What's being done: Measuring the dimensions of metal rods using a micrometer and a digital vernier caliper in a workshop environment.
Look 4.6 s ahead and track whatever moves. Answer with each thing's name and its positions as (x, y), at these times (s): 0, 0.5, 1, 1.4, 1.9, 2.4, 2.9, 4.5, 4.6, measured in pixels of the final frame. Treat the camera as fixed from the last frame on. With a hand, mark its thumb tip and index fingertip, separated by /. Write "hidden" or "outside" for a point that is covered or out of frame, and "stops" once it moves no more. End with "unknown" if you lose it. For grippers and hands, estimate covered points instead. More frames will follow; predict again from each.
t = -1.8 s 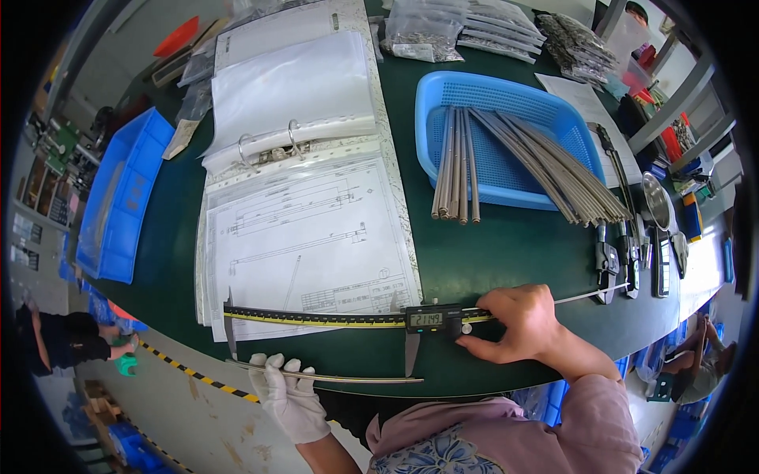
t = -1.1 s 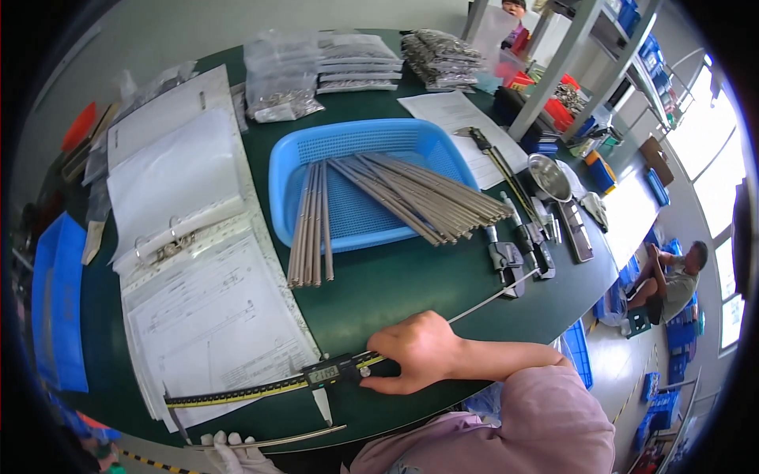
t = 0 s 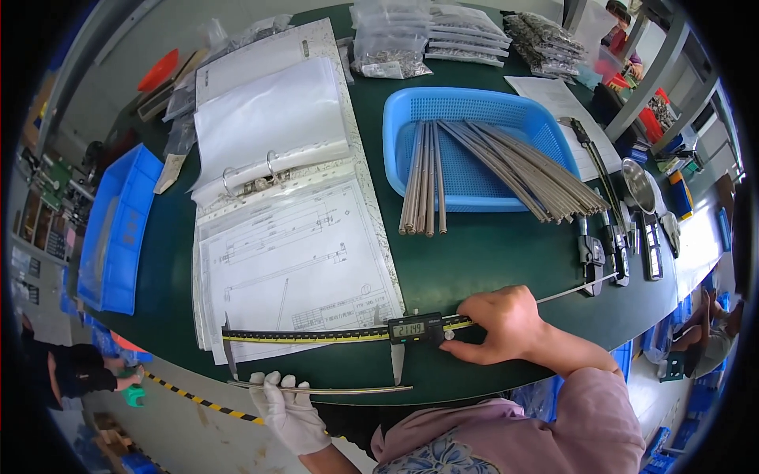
long digital vernier caliper: (412, 329) (400, 298) (403, 296) (402, 273) (412, 272) stops
thin metal rod: (320, 390) (313, 387) (356, 378) (357, 381) hidden hidden hidden (323, 379) (317, 386)
small white paper slip: (622, 217) (622, 217) (622, 217) (622, 217) (622, 217) (619, 216) (638, 210) hidden hidden
right hand: (451, 342)/(476, 319) (432, 317)/(447, 293) (426, 314)/(444, 294) (427, 290)/(444, 270) (529, 256)/(535, 242) (622, 223)/(624, 223) (640, 212)/(634, 211) (512, 278)/(513, 241) (452, 297)/(448, 258)

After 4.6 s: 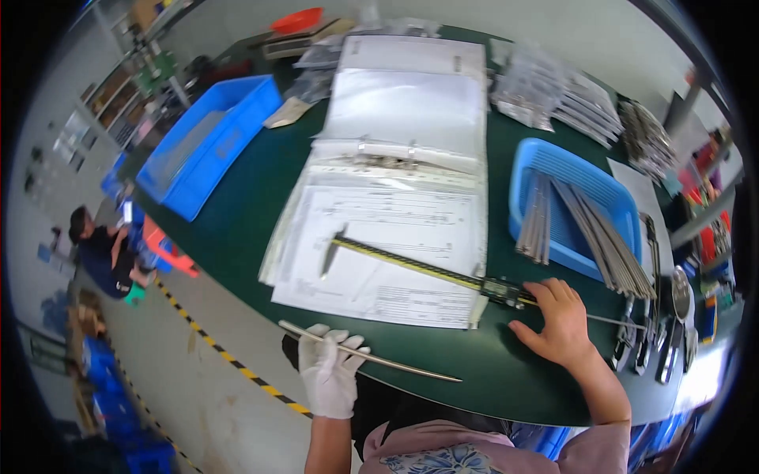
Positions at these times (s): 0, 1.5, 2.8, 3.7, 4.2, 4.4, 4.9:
long digital vernier caliper: (498, 290) (507, 326) (498, 334) (490, 335) (488, 335) stops
left hand: (325, 338)/(321, 329) (342, 333)/(340, 323) (324, 338)/(321, 326) (321, 337)/(317, 323) (320, 339)/(316, 323) (319, 338)/(314, 324) (313, 333)/(308, 319)
right hand: (521, 324)/(534, 289) (529, 344)/(535, 322) (520, 354)/(533, 330) (515, 357)/(529, 336) (514, 363)/(525, 332) (514, 364)/(524, 332) (509, 361)/(520, 329)

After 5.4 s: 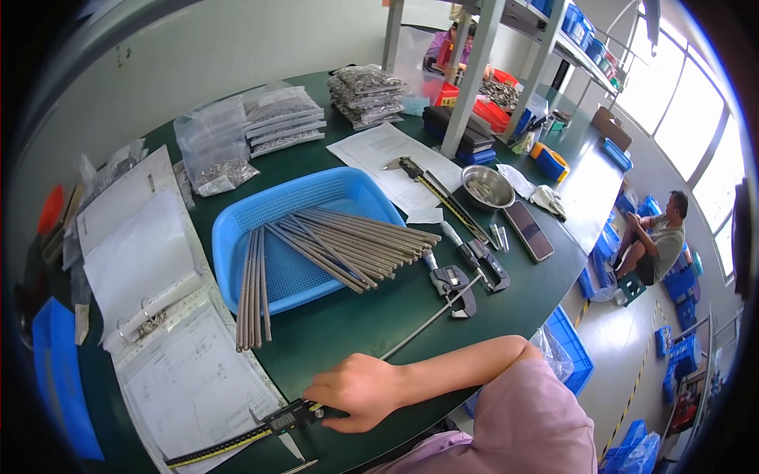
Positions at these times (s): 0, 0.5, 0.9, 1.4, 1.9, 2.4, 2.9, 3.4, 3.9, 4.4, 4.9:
long digital vernier caliper: (286, 418) (286, 419) (313, 398) (315, 398) (313, 398) (313, 398) (312, 401) (354, 410) (369, 382) (406, 362) (393, 395)
thin metal rod: (294, 469) (291, 471) outside outside outside outside outside outside outside outside outside
right hand: (332, 419)/(312, 395) (332, 420)/(314, 397) (348, 397)/(331, 380) (347, 398)/(332, 379) (349, 399)/(334, 380) (348, 399)/(334, 379) (347, 401)/(330, 379) (366, 395)/(361, 365) (386, 380)/(387, 343) (424, 362)/(416, 326) (407, 396)/(405, 362)

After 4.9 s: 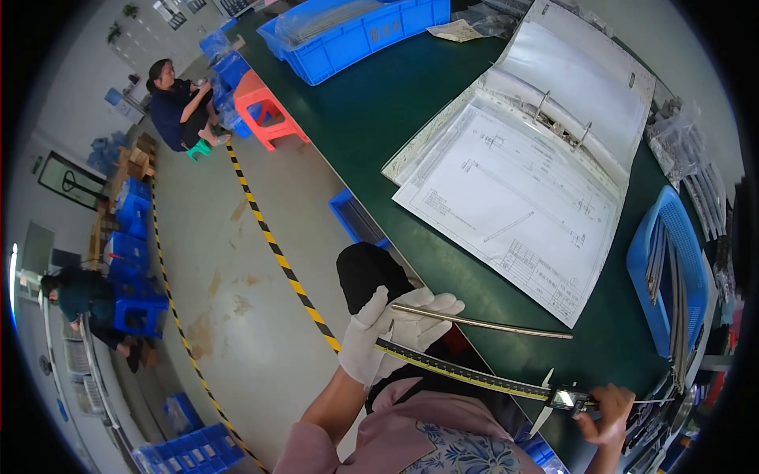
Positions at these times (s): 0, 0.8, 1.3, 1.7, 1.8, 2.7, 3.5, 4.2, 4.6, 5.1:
thin metal rod: (479, 324) (474, 323) (473, 321) (475, 319) (473, 319) (398, 277) (448, 181) (484, 336) (455, 313) (465, 304)
left hand: (381, 286)/(429, 299) (366, 294)/(404, 295) (366, 287)/(402, 287) (372, 287)/(400, 294) (370, 284)/(393, 289) (266, 253)/(294, 249) (449, 240)/(455, 238) (427, 344)/(435, 326) (353, 296)/(400, 313) (359, 253)/(429, 293)
right hand: (575, 416)/(594, 400) (569, 415)/(591, 398) (570, 416)/(590, 401) (575, 420)/(597, 406) (577, 422)/(598, 407) (583, 422)/(604, 404) (586, 422)/(607, 409) (583, 421)/(605, 404) (583, 419)/(604, 403) (583, 418)/(605, 398)

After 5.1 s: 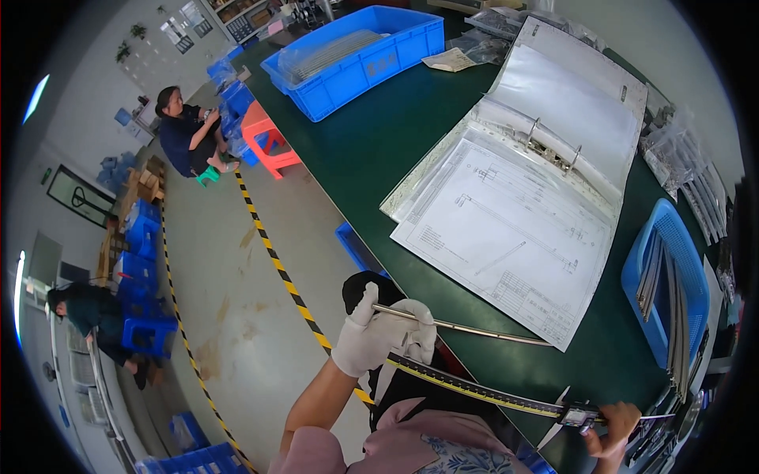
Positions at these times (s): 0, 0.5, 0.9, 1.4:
long digital vernier caliper: (576, 416) (554, 413) stops
thin metal rod: (460, 328) (466, 337) (483, 327) (488, 330)
left hand: (362, 283)/(427, 319) (371, 291)/(429, 329) (391, 283)/(423, 306) (394, 281)/(428, 304)
right hand: (583, 432)/(605, 413) (563, 425)/(586, 407) stops

